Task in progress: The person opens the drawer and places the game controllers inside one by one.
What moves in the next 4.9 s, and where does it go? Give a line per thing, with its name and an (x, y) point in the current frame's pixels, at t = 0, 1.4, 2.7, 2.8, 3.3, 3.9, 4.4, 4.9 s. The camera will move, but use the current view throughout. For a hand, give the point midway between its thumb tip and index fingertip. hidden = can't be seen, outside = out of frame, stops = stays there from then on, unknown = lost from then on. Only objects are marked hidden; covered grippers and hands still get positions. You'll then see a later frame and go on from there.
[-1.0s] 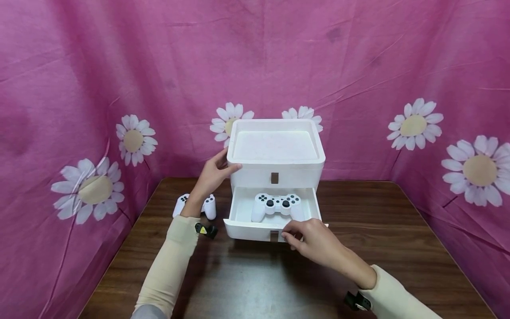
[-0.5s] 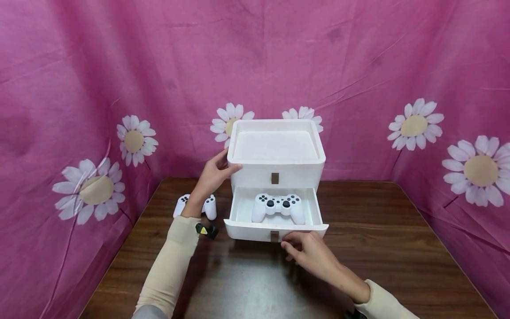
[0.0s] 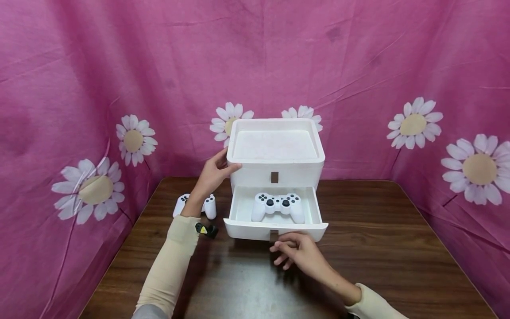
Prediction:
white plastic drawer with brown pull tab: (274, 230) (274, 204) (274, 192) stops
white plastic drawer with brown pull tab: hidden hidden (273, 208) (273, 207) (273, 209) (273, 226) (275, 235) (275, 235)
white game controller: (277, 205) (277, 192) hidden hidden hidden hidden hidden hidden
right hand: (280, 247) (276, 210) (280, 212) (278, 213) (277, 216) (277, 240) (279, 253) (284, 250)

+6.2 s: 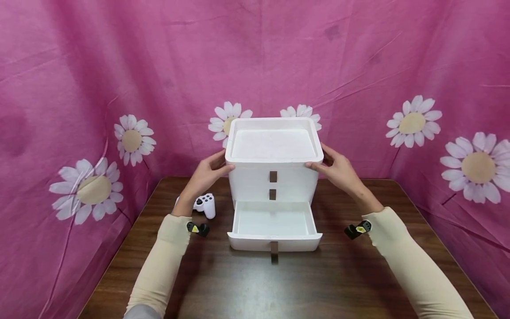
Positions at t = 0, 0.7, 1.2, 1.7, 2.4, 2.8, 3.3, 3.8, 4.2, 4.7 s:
white game controller: (195, 203) (195, 203) (195, 204) (195, 204) (196, 204) (197, 203) (203, 200) (231, 200) (253, 199) (272, 205)
left hand: (235, 157) (206, 188) (201, 202) (200, 205) (202, 205) (203, 206) (210, 202) (237, 205) (257, 205) (276, 209)

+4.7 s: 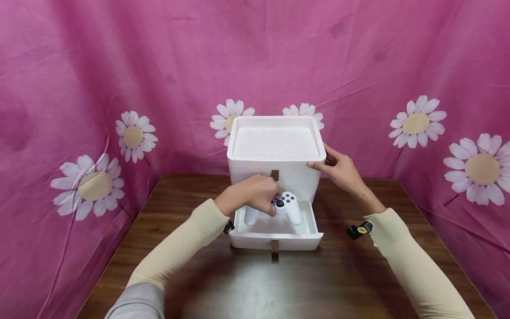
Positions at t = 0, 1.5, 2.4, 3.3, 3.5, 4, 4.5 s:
white game controller: (273, 204) (280, 218) stops
left hand: (278, 208) (288, 223) (287, 222) (273, 232) (268, 244) (276, 255) (287, 254)

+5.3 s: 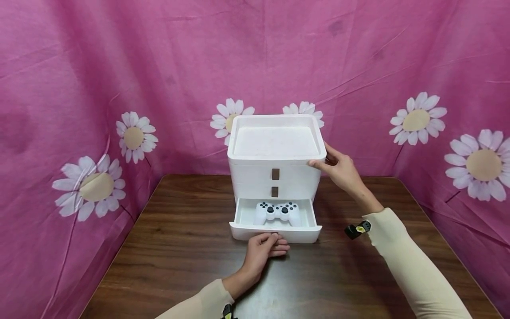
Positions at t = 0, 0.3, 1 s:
white plastic drawer with brown pull tab: (276, 229) (276, 221) (275, 204)
left hand: (287, 238) (287, 226) (285, 205)

